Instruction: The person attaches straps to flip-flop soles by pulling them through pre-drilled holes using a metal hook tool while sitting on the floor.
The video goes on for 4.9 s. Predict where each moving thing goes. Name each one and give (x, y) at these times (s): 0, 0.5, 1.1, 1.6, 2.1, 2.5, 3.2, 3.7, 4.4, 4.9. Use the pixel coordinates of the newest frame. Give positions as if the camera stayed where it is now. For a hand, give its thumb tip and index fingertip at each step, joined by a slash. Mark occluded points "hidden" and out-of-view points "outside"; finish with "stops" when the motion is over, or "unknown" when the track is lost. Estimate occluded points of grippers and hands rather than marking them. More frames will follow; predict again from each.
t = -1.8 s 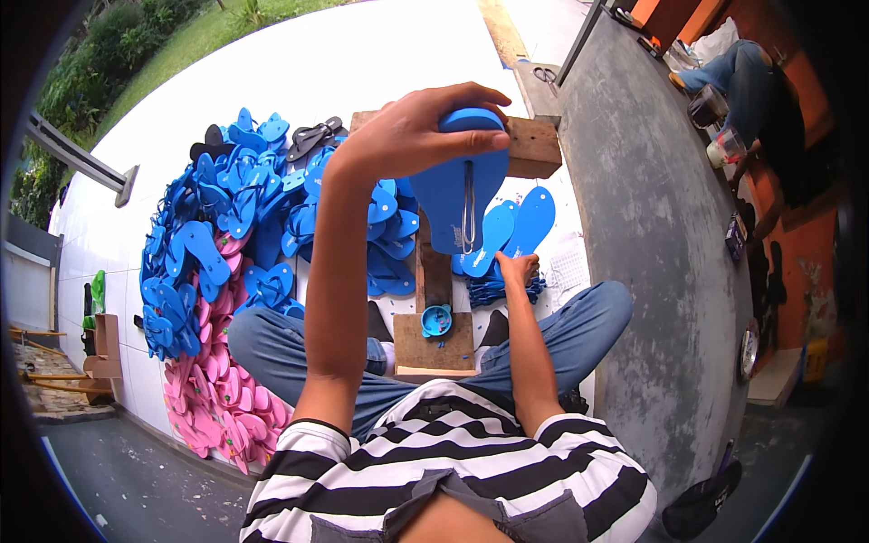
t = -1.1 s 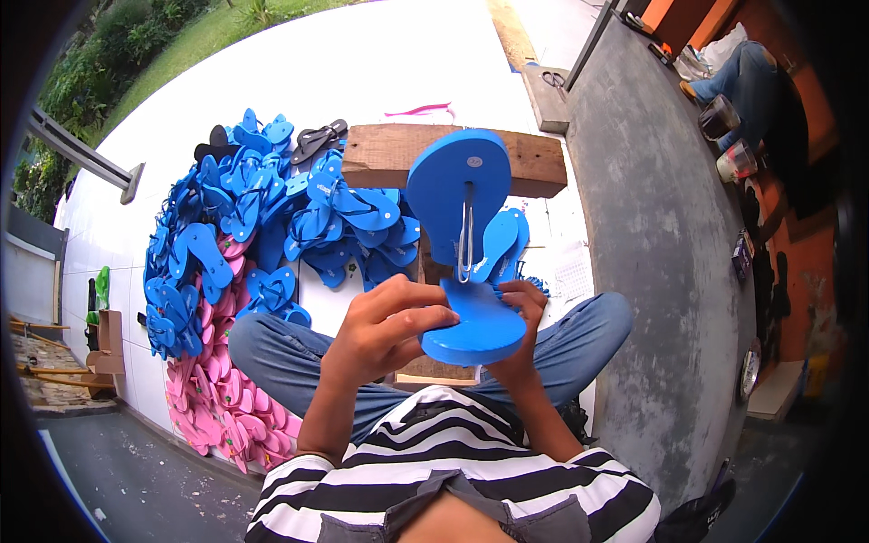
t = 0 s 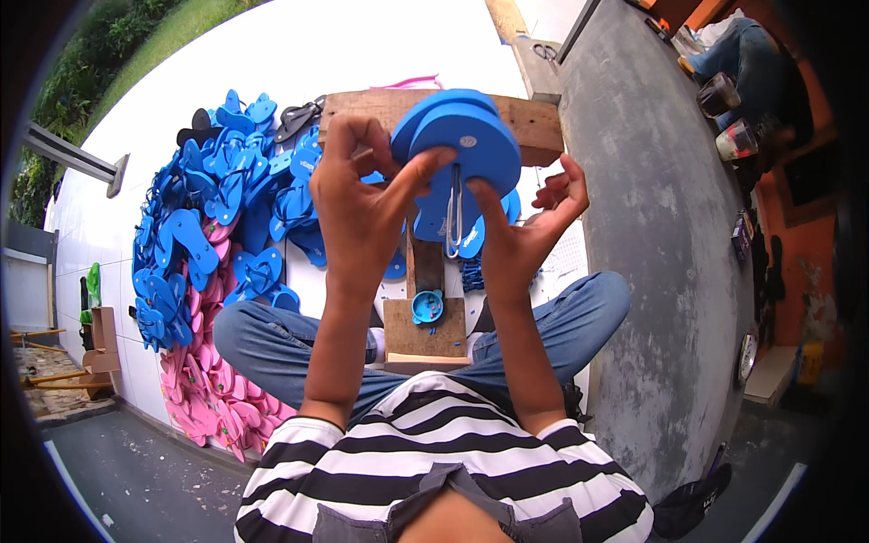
left hand: (438, 157)/(391, 156) (419, 274)/(410, 261) (420, 293)/(412, 276) (403, 273)/(394, 245) (402, 265)/(399, 238) (390, 291)/(391, 267) (453, 296)/(472, 281) (405, 263)/(432, 243) (387, 238)/(411, 205) (396, 253)/(415, 220)
right hand: (467, 185)/(562, 157) (451, 288)/(458, 273) (435, 328)/(426, 299) (450, 307)/(434, 287) (538, 295)/(498, 217) (507, 245)/(463, 202) (492, 249)/(456, 216) (484, 255)/(453, 219) (475, 266)/(440, 234) (474, 268)/(444, 240)

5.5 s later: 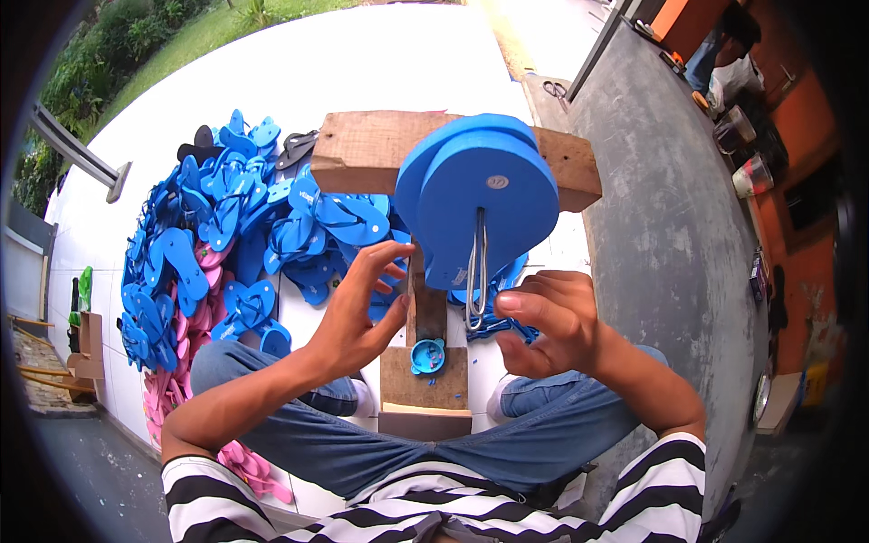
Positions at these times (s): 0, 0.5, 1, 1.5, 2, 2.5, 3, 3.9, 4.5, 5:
blue flip-flop strap: hidden hidden hidden hidden (512, 321) (487, 302) (455, 290) (523, 252) (431, 305) (414, 304)
blue flip-flop strap: hidden hidden hidden hidden (517, 331) (495, 316) (426, 312) (430, 403) (427, 394) (427, 394)
left hand: (404, 301)/(409, 247) (416, 302)/(420, 252) (408, 303)/(432, 279) (384, 339)/(405, 314) (410, 355)/(422, 337) (449, 341)/(450, 310) (430, 325)/(439, 329) (429, 413)/(443, 396) (435, 330)/(433, 324) (406, 290)/(410, 295)
right hand: (486, 325)/(488, 289) (460, 329)/(427, 308) (473, 309)/(435, 298) (491, 329)/(491, 310) (499, 307)/(507, 294) (483, 298)/(481, 296) (471, 294)/(463, 302) (529, 254)/(520, 257) (438, 312)/(439, 294) (431, 322)/(427, 325)

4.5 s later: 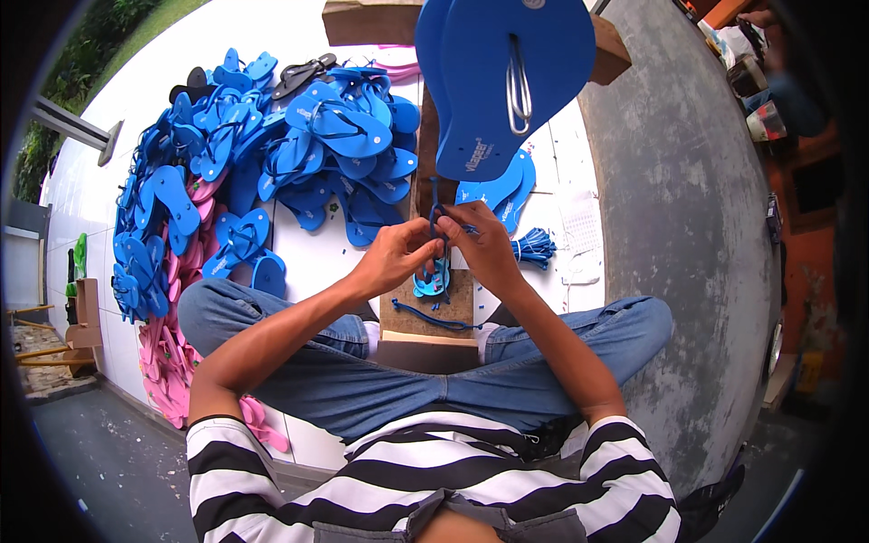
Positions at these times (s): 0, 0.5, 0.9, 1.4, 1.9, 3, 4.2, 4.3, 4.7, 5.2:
blue flip-flop sole: (511, 71) (511, 71) (511, 71) (511, 71) (511, 71) (491, 67) (478, 388) (465, 336) (465, 234) (524, 228)
blue flip-flop strap: (437, 217) (418, 213) (422, 220) (451, 219) (527, 134) (520, 112) (462, 450) (470, 407) (479, 332) (472, 324)
left hand: (441, 244)/(439, 239) (410, 196)/(415, 204) (407, 195)/(415, 204) (457, 259)/(459, 258) (435, 74)/(448, 32) (508, 20)/outside (472, 349)/(460, 307) (470, 320)/(458, 276) (457, 236)/(449, 185) (409, 268)/(402, 228)
right hand: (445, 224)/(445, 205) (437, 232)/(432, 238) (441, 231)/(433, 235) (465, 226)/(461, 209) (517, 168)/(533, 136) (530, 127)/(542, 113) (481, 316)/(487, 287) (481, 303)/(500, 272) (479, 262)/(462, 270) (575, 234)/(549, 198)

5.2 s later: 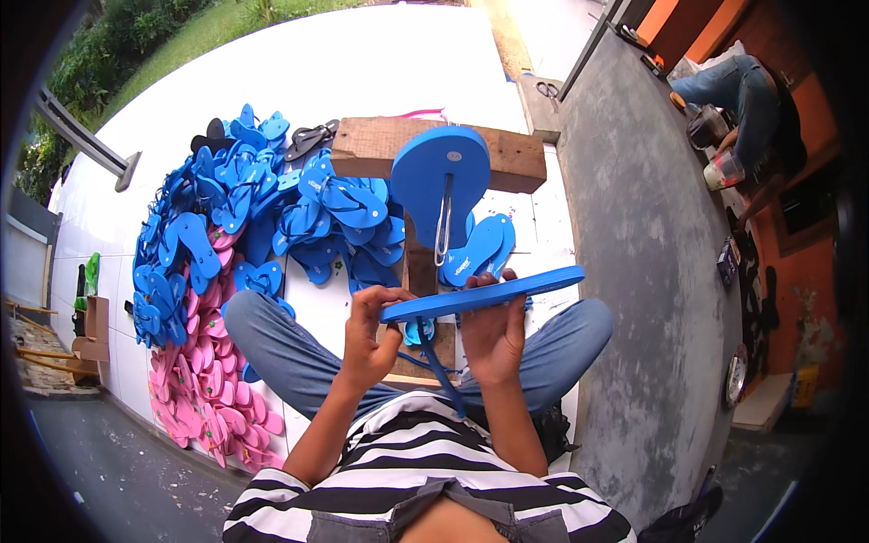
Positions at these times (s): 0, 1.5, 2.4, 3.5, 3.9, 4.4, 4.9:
blue flip-flop sole: (482, 295) (477, 189) (477, 189) (469, 185) (462, 195) (462, 218) (471, 204)
blue flip-flop strap: (437, 364) (434, 300) (448, 300) (446, 260) (456, 274) (449, 299) (434, 319)
left hand: (395, 324)/(390, 297) (428, 332)/(433, 319) (431, 308)/(430, 299) (440, 163)/(442, 125) (459, 195)/(451, 164) (435, 227)/(442, 194) (470, 204)/(469, 214)
right hand: (513, 301)/(498, 273) (437, 316)/(447, 304) (488, 297)/(482, 283) (444, 267)/(448, 264) (453, 225)/(460, 236) (476, 248)/(492, 192) (459, 209)/(452, 178)

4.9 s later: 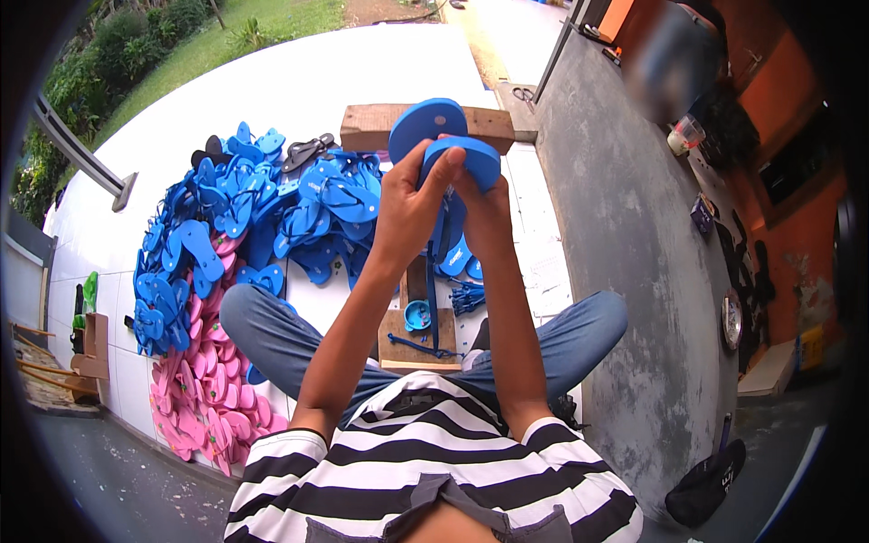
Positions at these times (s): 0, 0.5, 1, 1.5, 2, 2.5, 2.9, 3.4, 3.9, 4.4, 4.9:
blue flip-flop sole: (458, 176) (440, 327) (416, 309) (415, 255) (409, 228) (412, 233) (422, 192) (424, 163) stops
blue flip-flop strap: (433, 265) (440, 340) (425, 335) (407, 305) (409, 277) (423, 275) (407, 286) (408, 242) (424, 239) (416, 212) (417, 209)
left hand: (456, 155)/(456, 172) (430, 279)/(433, 281) (414, 274)/(409, 262) (425, 264)/(401, 229) (426, 228)/(386, 193) (430, 235)/(391, 205) (434, 200)/(397, 154) (405, 256)/(407, 241) (451, 276)/(454, 267) (422, 251)/(425, 240) (420, 138)/(410, 108)
right hand: (447, 167)/(440, 148) (438, 292)/(456, 272) (417, 327)/(427, 328) (442, 260)/(443, 231) (442, 240)/(457, 226) (440, 238)/(454, 226) (444, 224)/(458, 214) (393, 288)/(398, 280) (485, 252)/(478, 252) (464, 199)/(445, 236) (442, 208)/(442, 245)

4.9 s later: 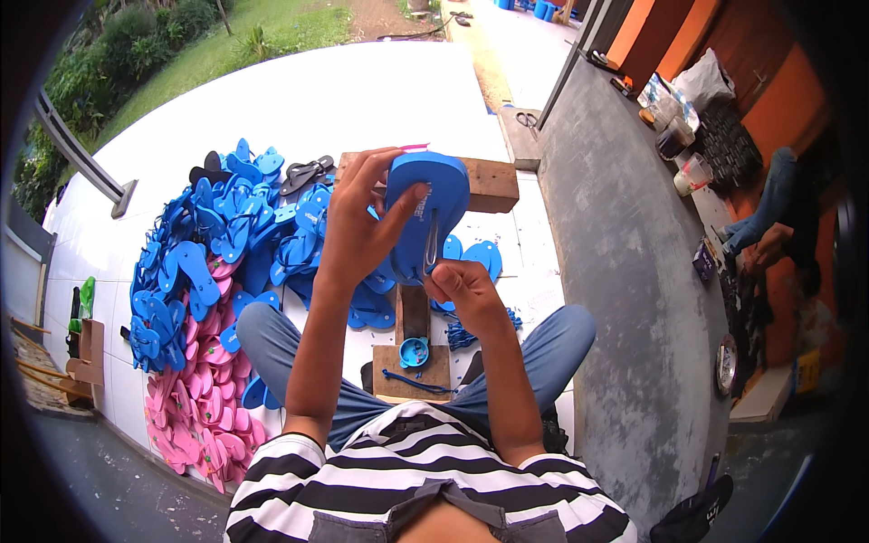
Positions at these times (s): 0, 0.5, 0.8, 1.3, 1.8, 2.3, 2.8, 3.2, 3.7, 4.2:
blue flip-flop sole: (425, 214) (425, 216) (419, 227) (418, 241) (416, 362) (413, 367) (414, 369) (424, 380) (401, 331) (448, 331)
blue flip-flop strap: (414, 265) (421, 243) (421, 252) (419, 276) hidden hidden hidden hidden (408, 360) (450, 336)
left hand: (419, 190)/(409, 157) (425, 207)/(412, 183) (415, 211)/(409, 190) (407, 215)/(411, 208) (421, 382)/(401, 365) (422, 391)/(405, 374) (420, 388)/(401, 366) (437, 397)/(414, 370) (395, 310)/(376, 292) (383, 306)/(379, 299)
right hand: (440, 268)/(439, 301) (445, 227)/(449, 262) (448, 245)/(441, 247) (459, 221)/(429, 220) (416, 364)/(421, 332) (407, 368)/(422, 334) (424, 362)/(418, 330) (439, 367)/(434, 343) (424, 342)/(428, 300) (474, 344)/(470, 343)

